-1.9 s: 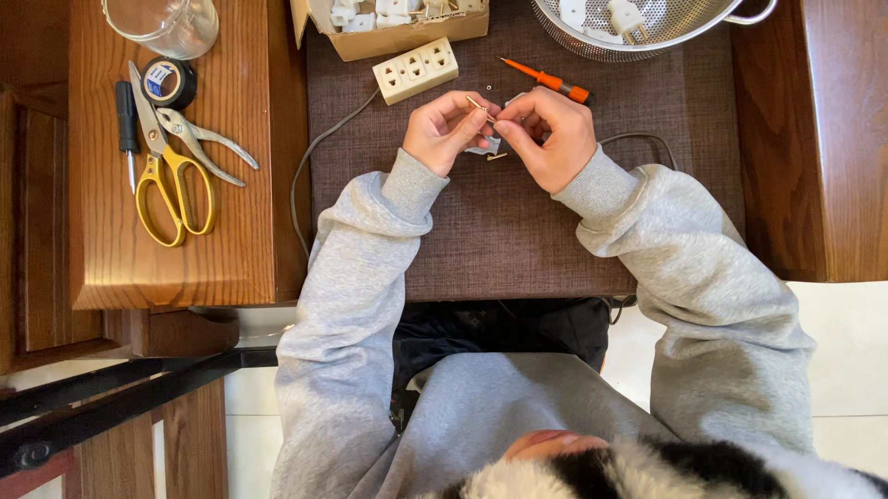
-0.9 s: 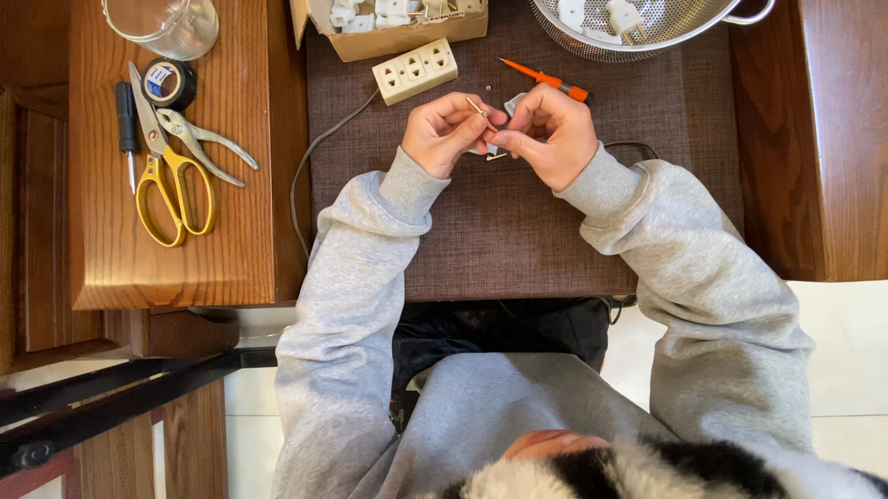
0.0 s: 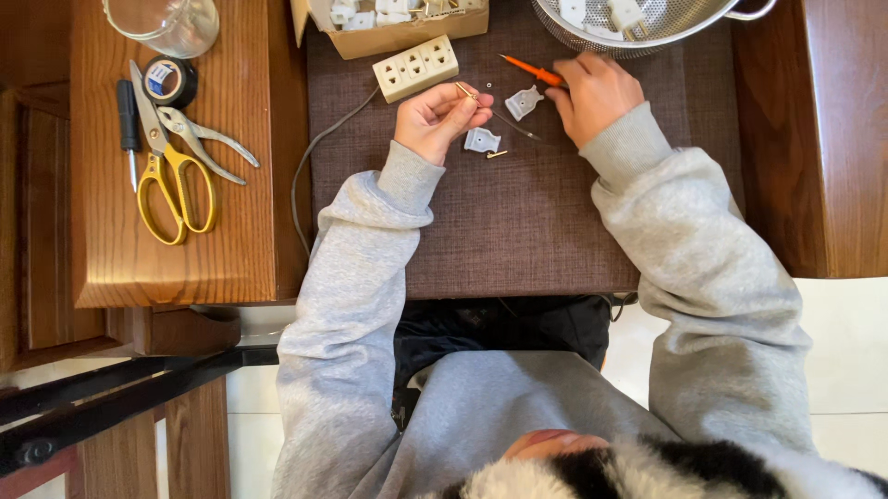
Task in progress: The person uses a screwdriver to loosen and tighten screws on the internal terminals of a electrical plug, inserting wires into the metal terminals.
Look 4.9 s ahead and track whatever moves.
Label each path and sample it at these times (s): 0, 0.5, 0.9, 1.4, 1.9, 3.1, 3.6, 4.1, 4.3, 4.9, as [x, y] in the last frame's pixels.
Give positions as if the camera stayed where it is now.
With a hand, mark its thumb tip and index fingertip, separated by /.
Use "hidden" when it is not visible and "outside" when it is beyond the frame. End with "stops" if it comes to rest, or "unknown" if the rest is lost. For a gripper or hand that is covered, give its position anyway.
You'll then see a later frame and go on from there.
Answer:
orange screwdriver: [544, 75] [532, 61] [534, 83] [537, 85] [539, 84] [545, 85] [544, 88] [542, 92] stops
brass plug pin: [466, 91] [448, 80] [453, 83] [456, 84] [461, 90] [466, 95] stops
left hand: [473, 103]/[477, 97] [456, 90]/[458, 81] [460, 93]/[464, 87] [462, 95]/[466, 89] [467, 99]/[470, 97] [470, 106]/[473, 104] stops
right hand: [551, 89]/[557, 70] [547, 73]/[548, 59] [553, 82]/[550, 78] [553, 85]/[546, 80] [554, 90]/[558, 77] [552, 82]/[565, 73] [549, 80]/[555, 84] [548, 84]/[555, 86] [543, 92]/[560, 80] [536, 102]/[540, 89]

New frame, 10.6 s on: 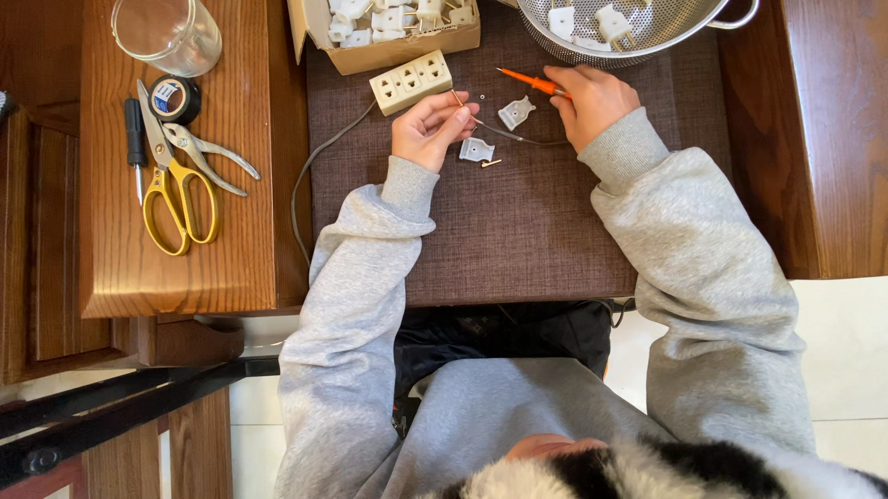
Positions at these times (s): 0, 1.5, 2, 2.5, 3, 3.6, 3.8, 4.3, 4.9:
orange screwdriver: [541, 85] [510, 87] stops
brass plug pin: [458, 100] [453, 99] [449, 89] [493, 107] stops
gray power cord: [541, 143] [497, 134] [494, 134] [626, 151] [632, 145] [635, 138] stops
left hand: [466, 111]/[466, 98] [439, 95]/[444, 79] [462, 108]/[453, 84] [492, 131]/[484, 117] [495, 131]/[490, 125] [483, 128]/[485, 133] [487, 133]/[486, 139] stops
right hand: [557, 97]/[547, 70] [507, 144]/[518, 144] [503, 150]/[511, 142] [496, 143]/[497, 145] [506, 128]/[506, 132] [505, 134]/[508, 134] stops

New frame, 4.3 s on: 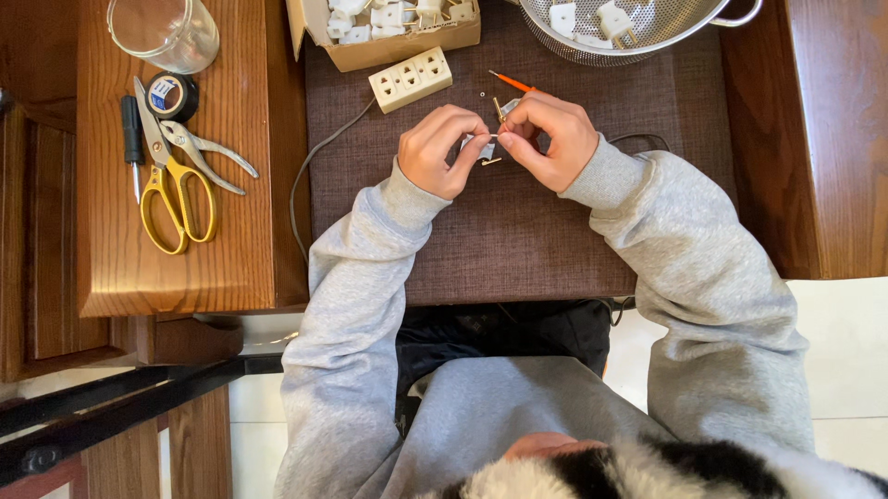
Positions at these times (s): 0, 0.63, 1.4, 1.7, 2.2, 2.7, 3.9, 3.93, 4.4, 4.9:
brass plug pin: [498, 109] [498, 109] [497, 106] [497, 108] [498, 108] [501, 105] [524, 80] [522, 80] [521, 78] [477, 121]
brass plug pin: [491, 161] [491, 161] [491, 161] [491, 161] [491, 161] [491, 161] [492, 168] [492, 168] [493, 150] [447, 94]
left hand: [487, 130]/[486, 137] [489, 132]/[486, 135] [483, 126]/[482, 130] [482, 126]/[481, 132] [486, 131]/[484, 132] [484, 125]/[483, 127] [498, 168]/[489, 160] [497, 169]/[487, 158] [496, 145]/[493, 146] [447, 99]/[449, 92]
right hand: [501, 132]/[510, 138] [500, 131]/[509, 136] [497, 129]/[505, 132] [497, 131]/[507, 135] [498, 129]/[507, 134] [497, 129]/[506, 130] [517, 107]/[525, 113] [517, 107]/[524, 113] [516, 104]/[525, 114] [495, 140]/[500, 133]

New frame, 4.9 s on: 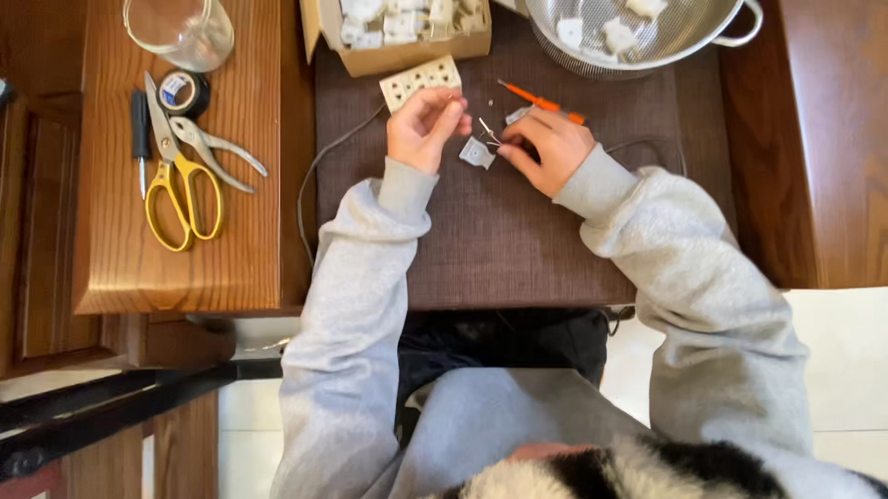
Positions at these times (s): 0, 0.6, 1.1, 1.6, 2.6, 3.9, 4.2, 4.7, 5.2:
orange screwdriver: [542, 103] [536, 78] [519, 117] [512, 123] [519, 127] [546, 90] [527, 113] [525, 120] [528, 127]
brass plug pin: [459, 100] [444, 92] [453, 99] [455, 103] [463, 108] [438, 96] [447, 96] [452, 102] [454, 103]
gray power cord: [631, 141] [535, 157] stops
left hand: [458, 105]/[459, 98] [450, 105]/[443, 78] [446, 104]/[447, 80] [454, 108]/[455, 91] [462, 113]/[464, 102] [433, 94]/[439, 79] [449, 104]/[444, 76] [458, 112]/[455, 87] [460, 111]/[456, 82]
right hand: [502, 147]/[507, 140] [560, 91]/[565, 86] [544, 107]/[536, 99] [538, 109]/[534, 102] [550, 107]/[558, 96] [560, 89]/[558, 77] [550, 98]/[546, 92] [546, 104]/[542, 98] [541, 110]/[536, 103]

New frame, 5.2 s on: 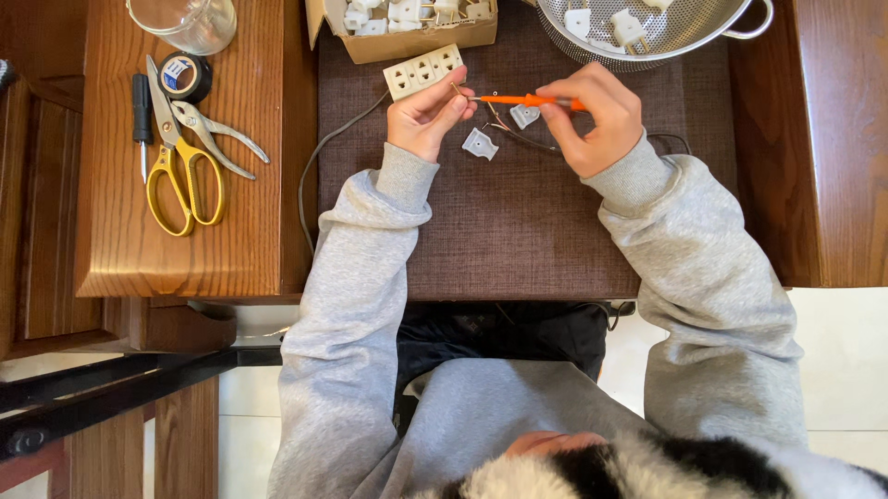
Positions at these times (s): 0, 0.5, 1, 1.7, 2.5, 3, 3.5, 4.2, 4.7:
orange screwdriver: [531, 100] [540, 109] [537, 109] [563, 82] [569, 103] stops
brass plug pin: [491, 111] [491, 111] [491, 111] [491, 111] [498, 110] [499, 77] [486, 89] stops
brass plug pin: [459, 93] [463, 98] [465, 98] [445, 80] [460, 91] [457, 88] [460, 91] [473, 101] [477, 104]
gray power cord: [538, 147] [538, 147] [538, 147] [538, 147] [643, 142] [634, 155] [619, 157] stops
left hand: [464, 101]/[461, 71] [466, 101]/[463, 80] [465, 101]/[465, 85] [449, 90]/[446, 66] [462, 100]/[460, 72] [457, 96]/[458, 75] [458, 99]/[462, 78] [472, 108]/[474, 91] [482, 112]/[478, 99]
right hand: [546, 100]/[541, 93] [546, 101]/[549, 92] [551, 102]/[549, 88] [580, 92]/[590, 84] [514, 124]/[519, 123] [509, 96]/[514, 102] [496, 109]/[502, 114] stops

